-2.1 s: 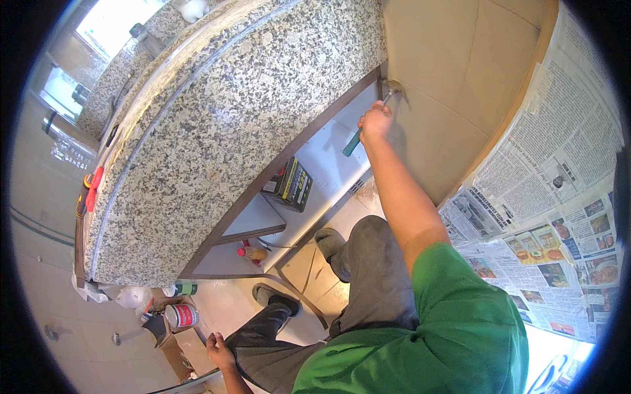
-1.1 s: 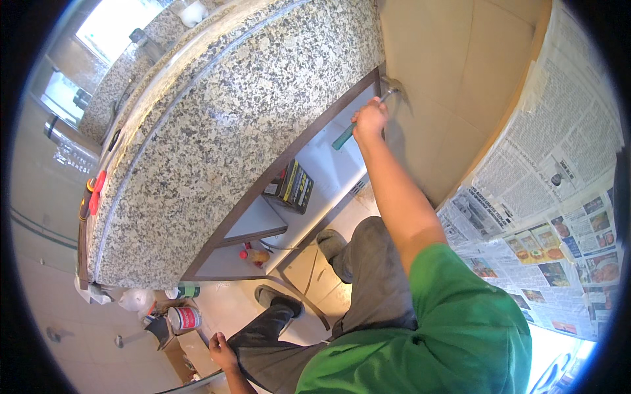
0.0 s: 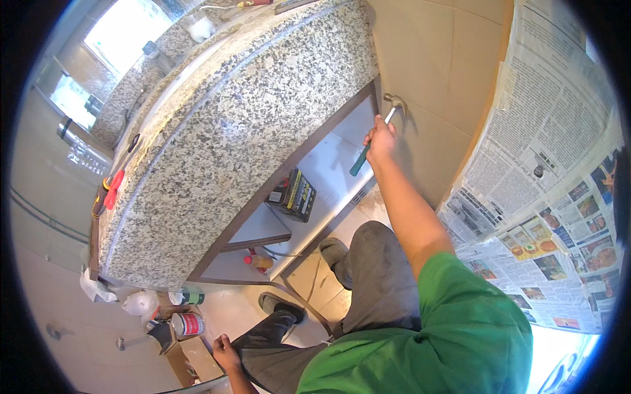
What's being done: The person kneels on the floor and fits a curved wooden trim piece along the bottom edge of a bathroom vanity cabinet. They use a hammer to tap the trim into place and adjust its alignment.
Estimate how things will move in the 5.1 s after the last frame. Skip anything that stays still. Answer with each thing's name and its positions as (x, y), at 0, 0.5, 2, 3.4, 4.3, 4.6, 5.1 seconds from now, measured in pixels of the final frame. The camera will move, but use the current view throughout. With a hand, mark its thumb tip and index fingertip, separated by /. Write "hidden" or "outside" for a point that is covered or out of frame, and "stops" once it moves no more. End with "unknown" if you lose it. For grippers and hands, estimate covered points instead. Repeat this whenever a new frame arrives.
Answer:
claw hammer with teal handle: (379, 133) (369, 117) (353, 221) (355, 238) stops
left hand: (223, 336)/(224, 339) (221, 338)/(224, 343) (223, 337)/(226, 342) (226, 339)/(230, 343) (195, 273)/(193, 272) (198, 272)/(193, 271) (212, 270)/(207, 275)
right hand: (379, 115)/(376, 124) (367, 103)/(368, 94) (348, 195)/(349, 201) (336, 228)/(337, 225) stops

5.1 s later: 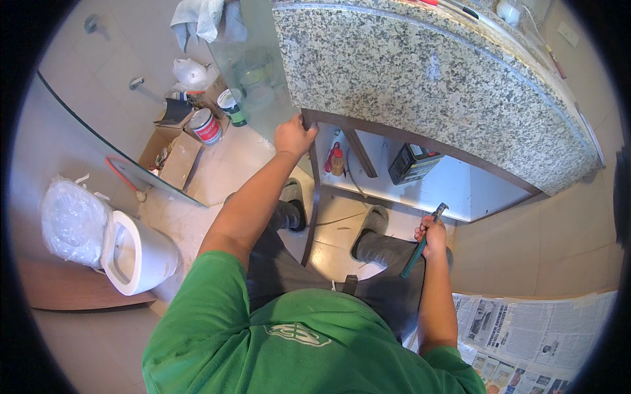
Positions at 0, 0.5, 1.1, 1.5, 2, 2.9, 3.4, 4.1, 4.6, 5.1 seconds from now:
claw hammer with teal handle: (424, 239) (425, 240) (425, 239) (424, 238) (425, 239) (367, 247) (347, 213) (343, 201) (342, 202) (345, 196)
curved dark wood trim strip: (317, 189) (318, 189) (316, 190) (315, 187) (316, 188) (305, 198) stops
left hand: (315, 127)/(303, 124) (316, 134)/(303, 130) (310, 121)/(301, 118) (305, 108)/(302, 106) (305, 105)/(305, 103) (290, 128)/(291, 135) (285, 131)/(286, 134) stops
right hand: (425, 221)/(425, 218) (426, 222)/(426, 219) (425, 221)/(425, 219) (424, 221)/(425, 218) (425, 221)/(425, 219) (361, 249)/(363, 253) (342, 215)/(350, 213) (337, 202)/(347, 202) (334, 204)/(347, 203) (337, 198)/(352, 199)

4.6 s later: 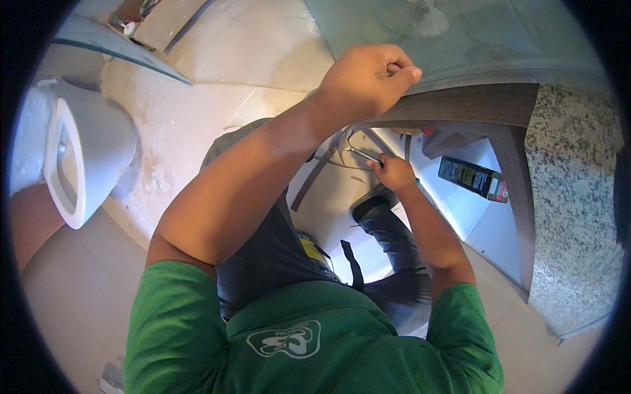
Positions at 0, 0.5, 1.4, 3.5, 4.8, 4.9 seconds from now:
claw hammer with teal handle: (380, 164) (389, 161) (383, 183) (401, 165) (422, 175) (416, 181)
curved dark wood trim strip: (338, 139) (338, 139) (338, 139) (351, 145) (361, 139) (361, 139)
left hand: (418, 75)/(407, 73) (418, 75)/(404, 69) (386, 119)/(386, 112) (405, 131)/(392, 119) (441, 134)/(423, 117) (445, 133)/(425, 117)
right hand: (371, 162)/(383, 166) (381, 159)/(393, 166) (379, 184)/(381, 180) (385, 158)/(390, 163) (400, 167)/(410, 176) (401, 168)/(411, 176)

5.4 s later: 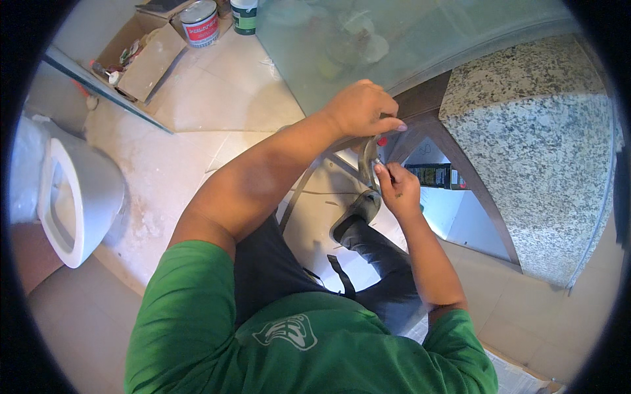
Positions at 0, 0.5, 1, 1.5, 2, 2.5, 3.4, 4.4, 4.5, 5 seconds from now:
claw hammer with teal handle: (388, 176) (394, 182) (402, 168) (416, 166) (416, 166) (416, 134) (404, 134) (350, 159) (347, 160) (341, 181)
left hand: (401, 130)/(385, 121) (411, 121)/(397, 105) (416, 119)/(402, 104) (414, 100)/(406, 95) (415, 114)/(387, 119) (403, 90)/(399, 84) (408, 92)/(394, 83) (329, 129)/(324, 134) (326, 132)/(320, 137) (319, 152)/(317, 162)
right hand: (376, 169)/(386, 177) (385, 170)/(393, 177) (391, 164)/(397, 171) (405, 163)/(407, 171) (404, 165)/(410, 168) (416, 165)/(422, 176) (401, 153)/(407, 167) (354, 167)/(367, 176) (351, 168)/(363, 176) (339, 185)/(342, 181)

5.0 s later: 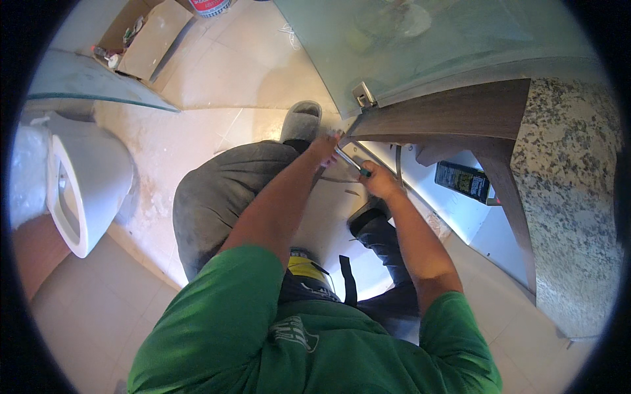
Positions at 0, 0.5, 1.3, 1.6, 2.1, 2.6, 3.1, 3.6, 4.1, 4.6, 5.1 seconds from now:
claw hammer with teal handle: (361, 170) (376, 209) (372, 176) (372, 175) (369, 173) (374, 203) (376, 195) (381, 195) (378, 179) (374, 173) (367, 169)
curved dark wood trim strip: (338, 147) (337, 139) (336, 135) (337, 134) (336, 133) (338, 134) (339, 134) (336, 135) (336, 134) (331, 131) (323, 130)
left hand: (337, 134)/(335, 144) (338, 140)/(335, 138) (343, 137)/(346, 132) (344, 128)/(348, 132) (340, 122)/(346, 131) (347, 142)/(344, 136) (349, 142)/(342, 136) (352, 145)/(343, 136) (343, 140)/(341, 136) (340, 136)/(334, 133) (329, 125)/(325, 128)
right hand: (358, 176)/(362, 169) (371, 213)/(376, 206) (365, 175)/(375, 178) (365, 174)/(374, 177) (362, 172)/(370, 176) (368, 200)/(374, 202) (368, 192)/(374, 193) (372, 192)/(376, 189) (365, 176)/(372, 176) (360, 170)/(368, 170) (353, 166)/(362, 168)

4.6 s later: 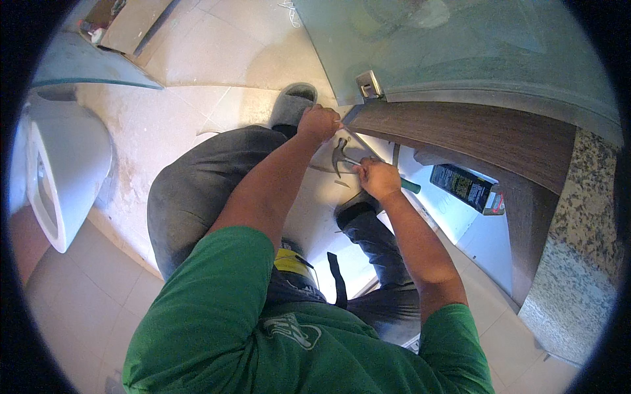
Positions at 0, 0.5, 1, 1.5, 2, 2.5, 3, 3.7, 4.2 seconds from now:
claw hammer with teal handle: (372, 169) (365, 164) (369, 162) (371, 161) (363, 172) (373, 208) (376, 227) (373, 167) (377, 165)
left hand: (340, 126)/(334, 121) (330, 113)/(325, 115) (328, 115)/(323, 116) (328, 114)/(323, 114) (328, 116)/(324, 115) (345, 129)/(342, 126) (345, 126)/(343, 123) (351, 133)/(339, 113) (352, 133)/(339, 112)
right hand: (358, 164)/(365, 165) (351, 159)/(359, 162) (353, 158)/(361, 161) (351, 160)/(358, 163) (349, 165)/(357, 168) (357, 203)/(365, 206) (364, 221)/(371, 225) (356, 164)/(363, 166) (359, 161)/(367, 164)

